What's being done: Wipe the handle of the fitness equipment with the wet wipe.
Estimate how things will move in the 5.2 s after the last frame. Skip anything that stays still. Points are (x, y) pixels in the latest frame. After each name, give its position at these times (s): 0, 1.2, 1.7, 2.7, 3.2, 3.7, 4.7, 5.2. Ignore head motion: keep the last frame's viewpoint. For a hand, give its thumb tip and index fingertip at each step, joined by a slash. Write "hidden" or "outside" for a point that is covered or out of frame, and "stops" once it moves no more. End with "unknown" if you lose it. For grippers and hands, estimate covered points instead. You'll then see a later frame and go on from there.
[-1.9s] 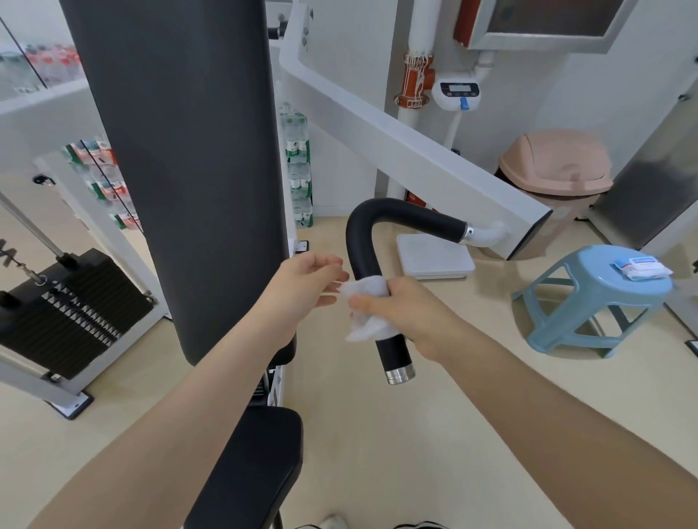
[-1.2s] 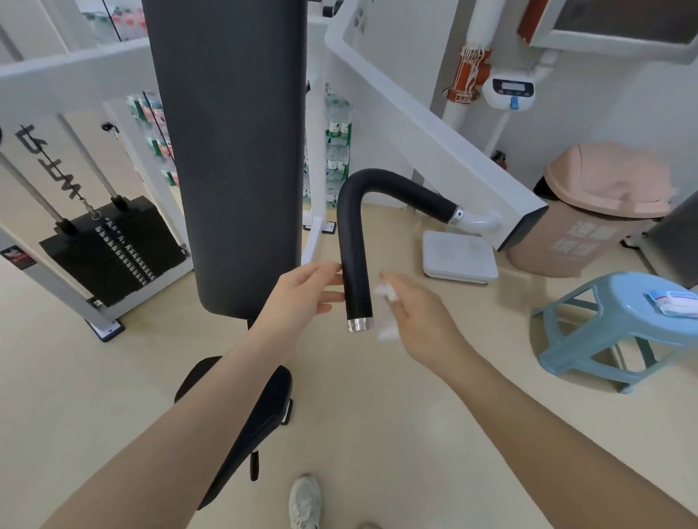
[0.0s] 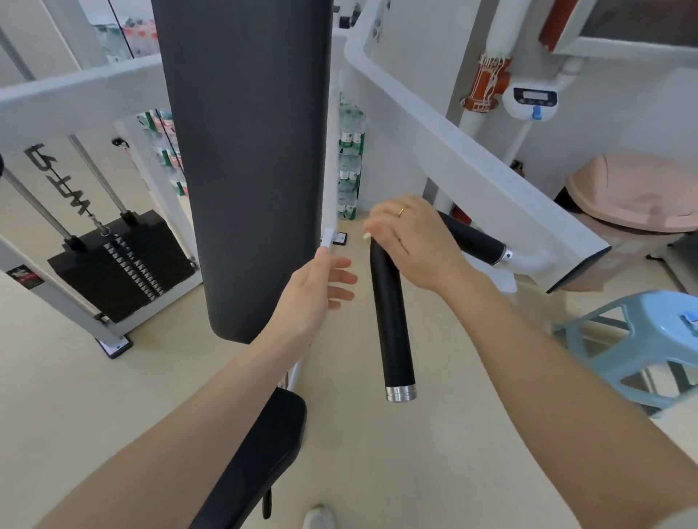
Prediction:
white wet wipe: (368, 235) (447, 232) (391, 223) (417, 317) (387, 380) (383, 365) (440, 237) (471, 251)
left hand: (320, 245)/(355, 261) (382, 239)/(383, 226) (388, 237)/(390, 228) (387, 235)/(390, 228) (387, 234)/(396, 228) (361, 231)/(367, 238) (391, 241)/(391, 226) (391, 241)/(396, 229)
right hand: (373, 217)/(370, 233) (450, 251)/(462, 215) (401, 245)/(385, 204) (402, 314)/(375, 321) (403, 339)/(374, 346) (377, 375)/(384, 354) (463, 248)/(458, 222) (470, 245)/(479, 227)

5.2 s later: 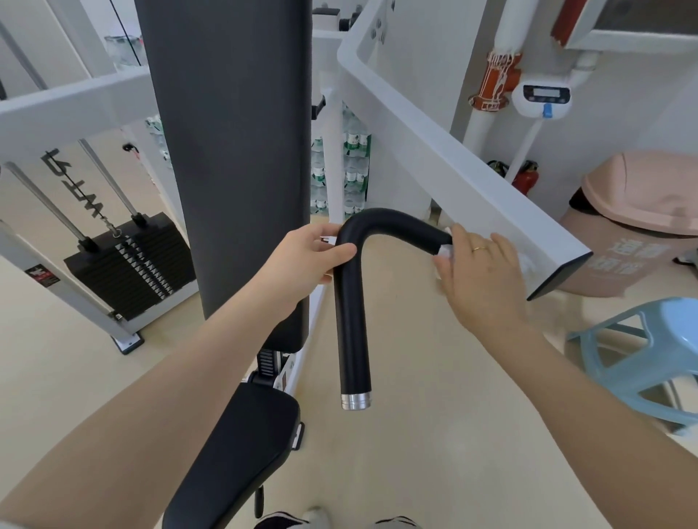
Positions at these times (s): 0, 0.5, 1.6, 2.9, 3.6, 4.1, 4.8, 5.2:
white wet wipe: (444, 256) hidden hidden hidden (376, 257) (370, 255) (370, 292) (371, 294)
left hand: (355, 246)/(359, 235) (354, 248)/(354, 235) (313, 251)/(326, 250) (348, 293)/(316, 235) (351, 264)/(355, 219) (350, 263)/(345, 223) (343, 274)/(342, 231) (328, 254)/(351, 229)
right hand: (440, 250)/(455, 232) (399, 228)/(389, 225) (334, 267)/(323, 244) (358, 249)/(341, 263) (369, 253)/(363, 249) (362, 249)/(344, 243) (353, 270)/(328, 272) (369, 279)/(339, 280)

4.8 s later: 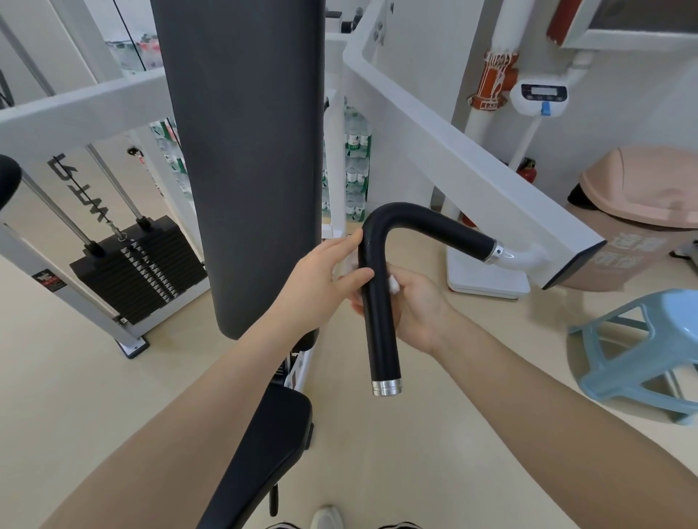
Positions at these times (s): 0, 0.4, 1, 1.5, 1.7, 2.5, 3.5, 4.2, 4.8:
white wet wipe: (393, 284) (394, 285) (377, 265) (356, 401) (315, 369) outside outside (13, 172) outside
left hand: (367, 266)/(364, 225) (353, 247)/(374, 222) (345, 248)/(363, 230) (329, 272)/(349, 264) (304, 288)/(328, 288) outside outside outside outside
right hand: (376, 262)/(351, 265) (392, 271)/(361, 273) (380, 282)/(364, 272) (353, 368)/(371, 374) (313, 337)/(315, 345) outside outside (10, 173)/(17, 170) (4, 184)/(2, 169)

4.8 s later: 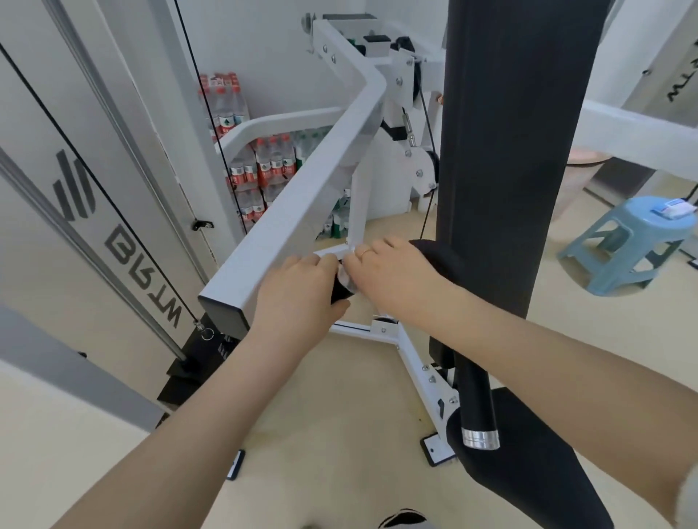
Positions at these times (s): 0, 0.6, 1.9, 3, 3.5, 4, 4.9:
white wet wipe: (346, 274) (436, 259) (450, 326) (449, 315) (460, 329) (464, 296) (325, 288)
left hand: (347, 288)/(331, 269) (363, 297)/(364, 269) (347, 304)/(362, 255) (343, 313)/(359, 265) (347, 314)/(360, 267) (357, 312)/(364, 266) (308, 282)/(307, 273)
right hand: (376, 280)/(368, 263) (446, 278)/(454, 255) (484, 323)/(441, 332) (468, 329)/(439, 290) (454, 350)/(455, 295) (460, 299)/(450, 287) (341, 281)/(333, 275)

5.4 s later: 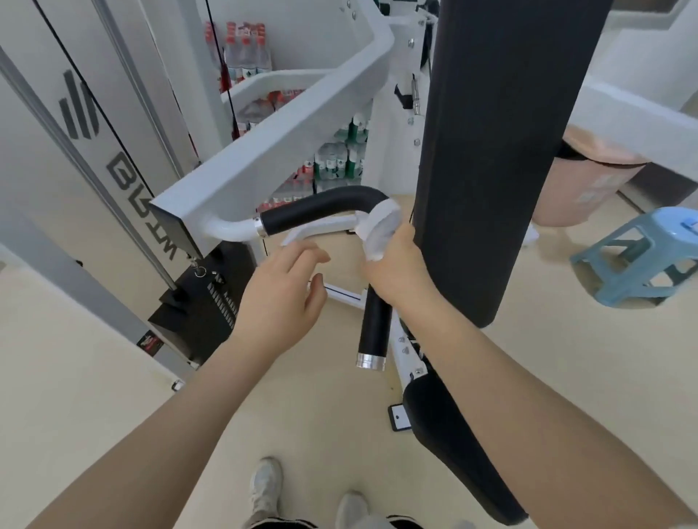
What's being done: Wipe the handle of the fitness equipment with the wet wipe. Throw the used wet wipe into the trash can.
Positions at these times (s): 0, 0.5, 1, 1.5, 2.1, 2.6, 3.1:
white wet wipe: (377, 228) (422, 383) outside outside outside outside (660, 108)
left hand: (318, 275)/(323, 262) (387, 385)/(389, 358) outside outside outside outside (652, 105)/(651, 108)
right hand: (365, 261)/(385, 232) (422, 404)/(409, 377) outside outside outside outside (662, 109)/(662, 107)

